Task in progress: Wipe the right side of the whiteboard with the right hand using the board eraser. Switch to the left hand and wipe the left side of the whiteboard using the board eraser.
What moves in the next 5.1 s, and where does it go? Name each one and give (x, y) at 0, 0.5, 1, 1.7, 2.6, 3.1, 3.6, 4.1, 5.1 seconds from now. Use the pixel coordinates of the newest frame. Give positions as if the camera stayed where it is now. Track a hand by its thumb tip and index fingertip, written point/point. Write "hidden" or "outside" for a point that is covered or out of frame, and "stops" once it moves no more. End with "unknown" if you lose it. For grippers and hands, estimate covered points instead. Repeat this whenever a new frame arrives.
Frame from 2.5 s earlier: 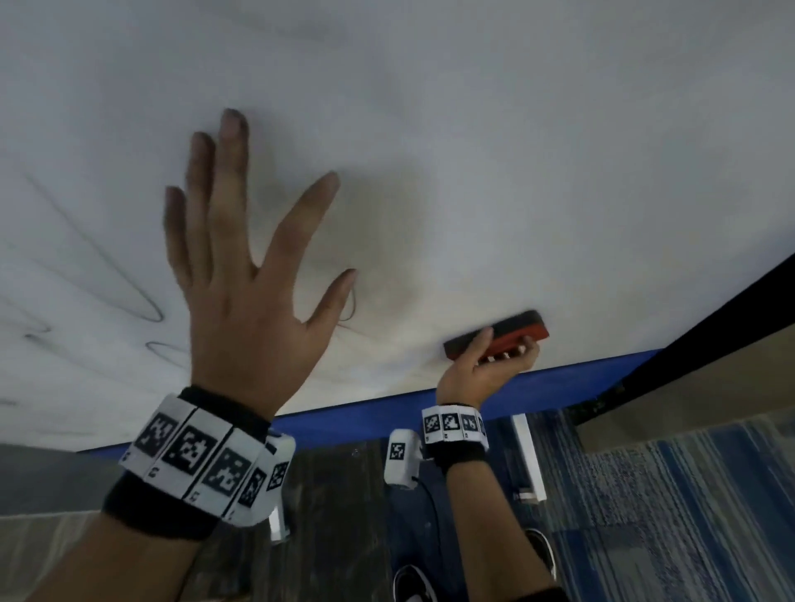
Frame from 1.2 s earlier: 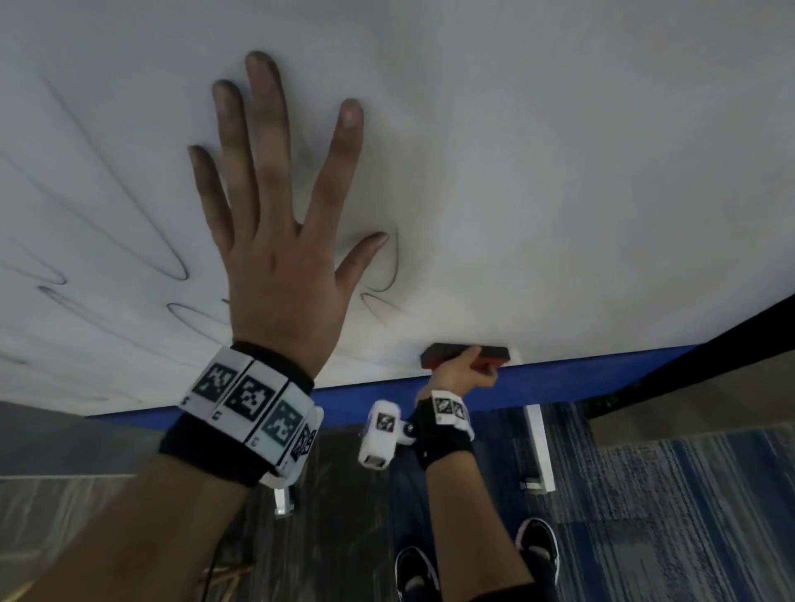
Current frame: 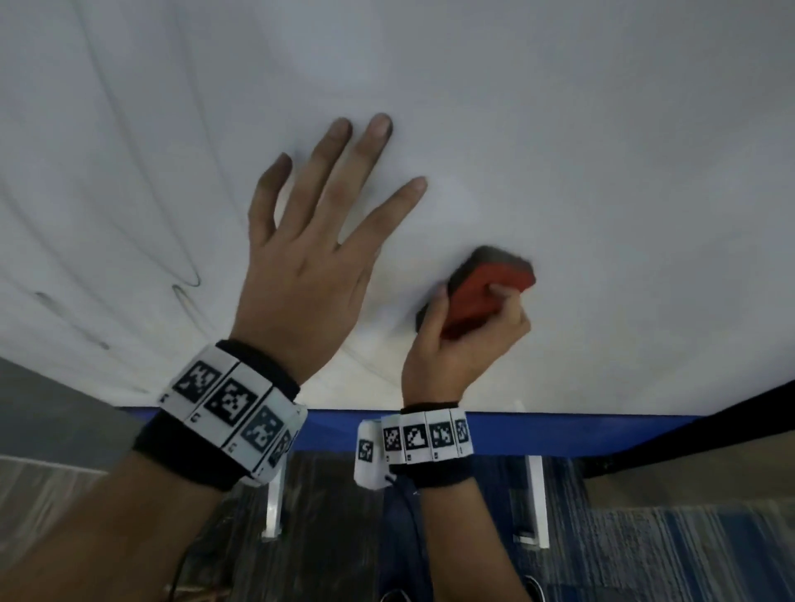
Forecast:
red board eraser: (477, 290) (366, 274) hidden hidden hidden hidden hidden hidden outside
left hand: (367, 243)/(406, 182) (282, 230)/(356, 144) unknown
right hand: (443, 292)/(487, 285) (392, 284)/(373, 281) unknown

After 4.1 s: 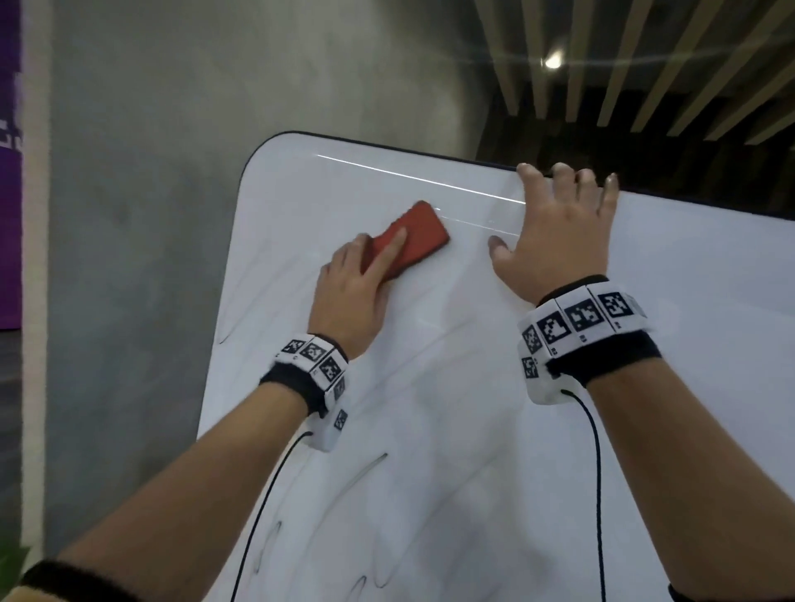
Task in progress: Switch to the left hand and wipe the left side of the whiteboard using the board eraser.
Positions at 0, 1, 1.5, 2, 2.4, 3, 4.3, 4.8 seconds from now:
red board eraser: (406, 241) (231, 287) (233, 292) (230, 314) (273, 284) (424, 313) (471, 411) (331, 332)
left hand: (381, 279)/(386, 231) (248, 308)/(217, 280) (250, 312)/(216, 292) (250, 332)/(213, 312) (294, 307)/(260, 284) (420, 352)/(413, 308) (435, 416)/(471, 397) (333, 367)/(318, 326)
right hand: (496, 237)/(530, 168) (439, 243)/(452, 185) (439, 244)/(453, 186) (457, 250)/(459, 191) (487, 264)/(483, 209) (532, 285)/(516, 235) (545, 316)/(536, 262) (455, 337)/(458, 279)

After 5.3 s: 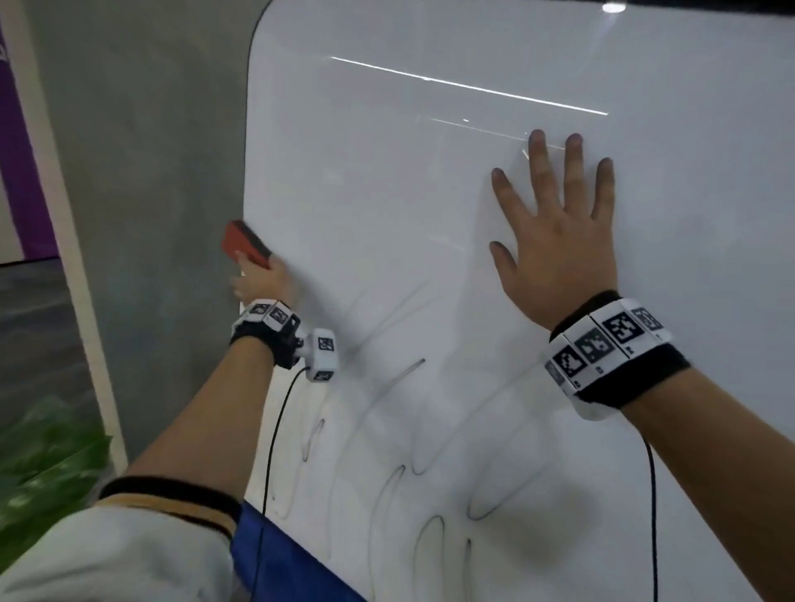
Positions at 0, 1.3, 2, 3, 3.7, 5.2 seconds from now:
red board eraser: (250, 247) (304, 279) (412, 309) (524, 383) (454, 334) (450, 507)
left hand: (268, 259)/(233, 253) (327, 302)/(287, 280) (430, 340)/(396, 305) (499, 417)/(517, 379) (490, 363)/(444, 333) (478, 521)/(432, 504)
right hand: (500, 240)/(509, 171) (536, 257)/(530, 209) (620, 322)/(630, 253) (688, 357)/(678, 303) (705, 368)/(691, 318) (691, 459)/(673, 408)

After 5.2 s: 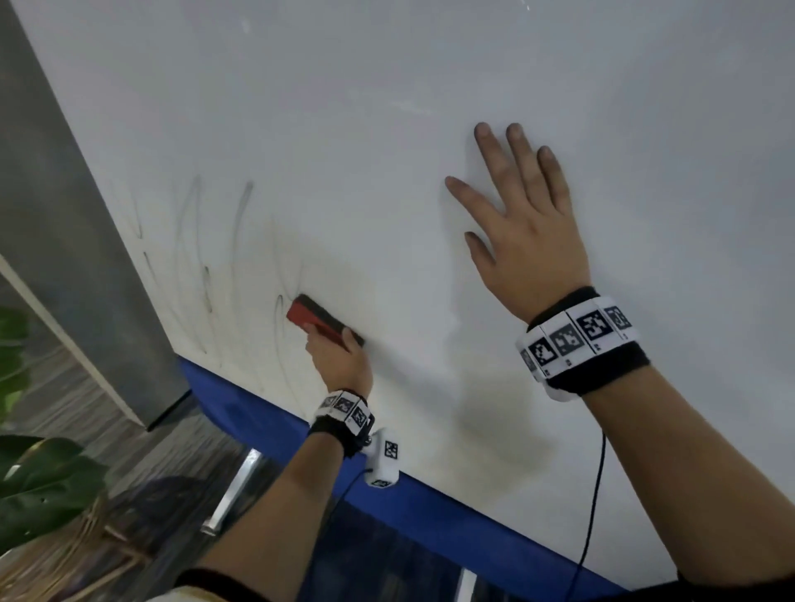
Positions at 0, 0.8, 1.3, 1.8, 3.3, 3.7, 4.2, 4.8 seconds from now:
red board eraser: (324, 323) (345, 201) (308, 228) (287, 188) (226, 202) (157, 188) (168, 211) (169, 258)
left hand: (348, 330)/(310, 324) (360, 240)/(328, 192) (329, 257)/(293, 224) (305, 221)/(273, 182) (224, 228)/(211, 192) (175, 210)/(139, 181) (189, 230)/(153, 206) (187, 265)/(155, 257)
right hand: (481, 225)/(460, 174) (436, 216)/(420, 196) (367, 172)/(346, 124) (350, 149)/(322, 88) (276, 143)/(259, 88) (215, 165)/(187, 117) (216, 174)/(187, 128) (226, 183)/(196, 138)

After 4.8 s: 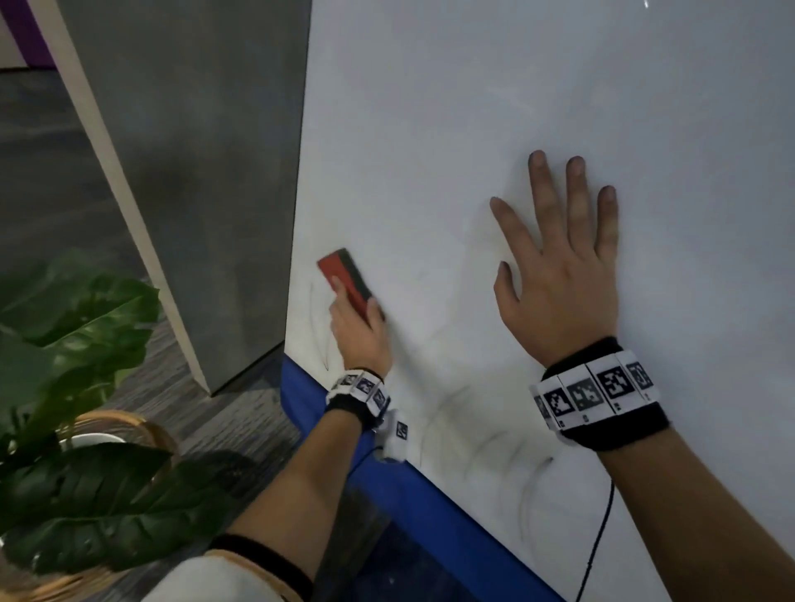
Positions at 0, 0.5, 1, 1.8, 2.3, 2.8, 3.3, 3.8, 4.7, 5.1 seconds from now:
red board eraser: (350, 285) (317, 345) (331, 296) (343, 383) (363, 349) (380, 334) (431, 374) (425, 387) (397, 414) (424, 470)
left hand: (371, 299)/(334, 279) (327, 342)/(303, 342) (350, 306)/(316, 290) (354, 383)/(333, 388) (375, 345)/(347, 347) (399, 334)/(367, 330) (455, 381)/(413, 367) (444, 392)/(406, 382) (408, 415)/(381, 412) (433, 463)/(413, 465)
right hand: (520, 256)/(509, 192) (501, 268)/(494, 208) (497, 274)/(491, 218) (501, 284)/(489, 231) (535, 319)/(516, 272) (698, 355)/(714, 293) (719, 372)/(715, 318) (700, 381)/(699, 323) (602, 402)/(593, 352) (610, 433)/(597, 388)

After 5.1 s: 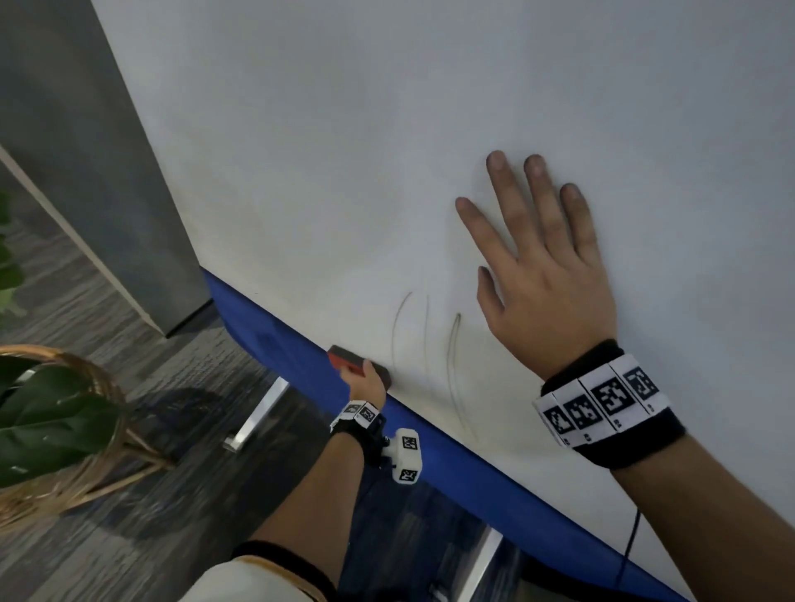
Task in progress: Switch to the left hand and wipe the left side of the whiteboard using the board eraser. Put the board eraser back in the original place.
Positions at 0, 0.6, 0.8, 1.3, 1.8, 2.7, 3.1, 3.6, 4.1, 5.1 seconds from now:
red board eraser: (358, 367) (244, 286) (298, 345) (382, 393) (387, 364) (406, 350) (449, 382) (479, 461) (485, 459) hidden
left hand: (365, 359)/(348, 365) (246, 282)/(232, 290) (303, 339)/(290, 342) (386, 378)/(369, 389) (405, 357)/(373, 353) (426, 351)/(392, 348) (466, 390)/(429, 383) (488, 450)/(461, 453) (494, 449)/(465, 451) unknown
right hand: (504, 254)/(476, 186) (458, 262)/(431, 213) (458, 263)/(431, 215) (472, 294)/(447, 233) (595, 332)/(586, 269) (668, 362)/(651, 303) (680, 375)/(654, 325) (708, 436)/(674, 388) (692, 448)/(663, 396) unknown

